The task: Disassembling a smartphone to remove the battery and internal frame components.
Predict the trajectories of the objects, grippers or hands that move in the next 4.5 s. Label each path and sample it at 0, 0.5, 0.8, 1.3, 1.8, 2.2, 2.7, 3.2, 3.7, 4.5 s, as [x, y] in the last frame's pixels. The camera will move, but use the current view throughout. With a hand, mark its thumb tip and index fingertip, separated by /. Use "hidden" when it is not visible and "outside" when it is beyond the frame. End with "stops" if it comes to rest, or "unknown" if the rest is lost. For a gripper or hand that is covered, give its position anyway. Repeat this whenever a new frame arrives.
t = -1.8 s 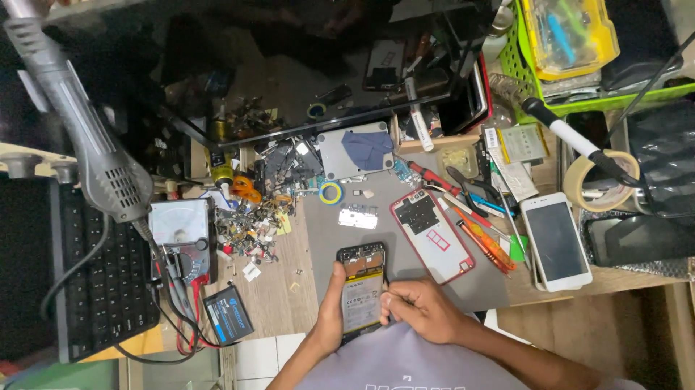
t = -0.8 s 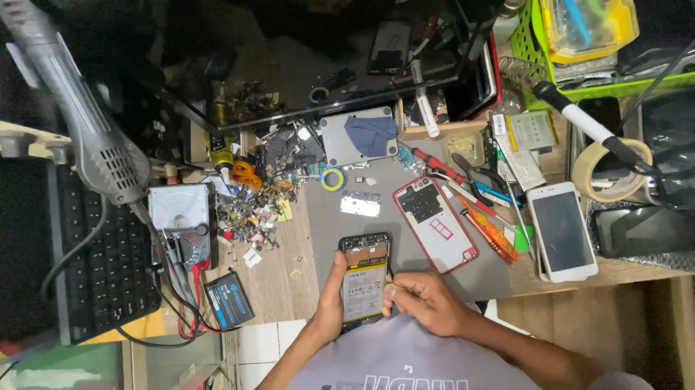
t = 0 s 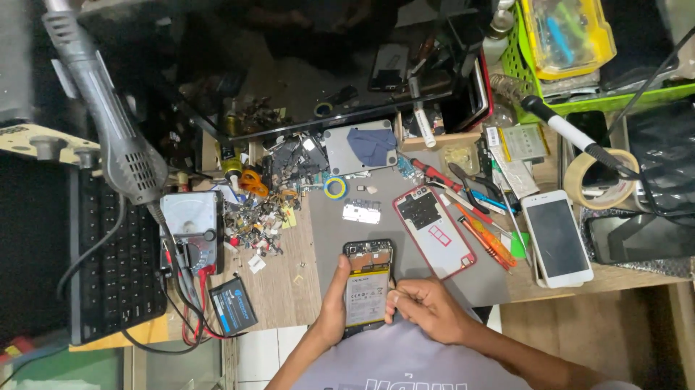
opened black smartphone with exposed battery: [367, 286] [367, 286] [366, 278] [386, 281] [405, 272] [382, 287] [359, 284] [357, 284] [360, 280] [393, 268]
left hand: [339, 257]/[393, 288] [338, 256]/[394, 286] [324, 245]/[388, 247] [386, 260]/[393, 256] [400, 280]/[397, 244] [381, 293]/[380, 249] [318, 257]/[383, 264] [309, 247]/[382, 262] [309, 238]/[387, 247] [384, 277]/[390, 268]
right hand: [391, 295]/[408, 317] [393, 295]/[408, 316] [389, 282]/[400, 304] [396, 269]/[402, 286] [396, 280]/[402, 294] [385, 280]/[384, 292] [388, 285]/[393, 294] [379, 291]/[404, 297] [373, 312]/[393, 278] [411, 256]/[395, 257]

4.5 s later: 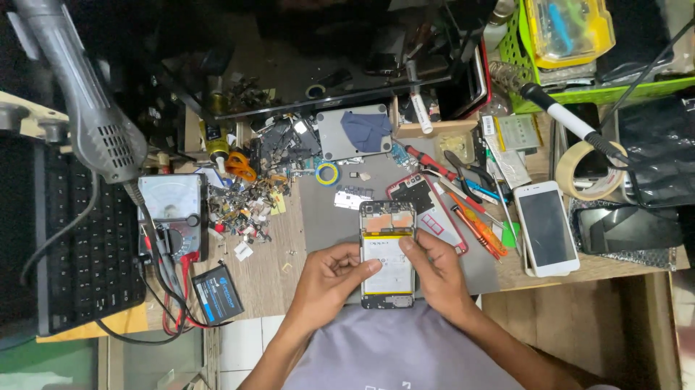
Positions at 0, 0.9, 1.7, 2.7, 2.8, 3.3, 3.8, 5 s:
opened black smartphone with exposed battery: [387, 255] [385, 246] [387, 231] [378, 237] [378, 239] [375, 246] [378, 246] [365, 248]
small green pry pick: hidden [420, 251] [417, 239] [408, 244] [407, 247] [407, 251] [406, 256] hidden
left hand: [377, 264]/[383, 255] [374, 275]/[381, 260] [373, 259]/[378, 243] [373, 268]/[372, 252] [375, 262]/[374, 248] [374, 254]/[374, 243] [373, 252]/[377, 246] [355, 254]/[330, 234]
right hand: [405, 243]/[388, 244] [401, 252]/[390, 246] [408, 251]/[396, 222] [396, 257]/[386, 224] [396, 256]/[386, 226] [392, 262]/[379, 235] [396, 266]/[385, 235] [396, 247]/[401, 224]

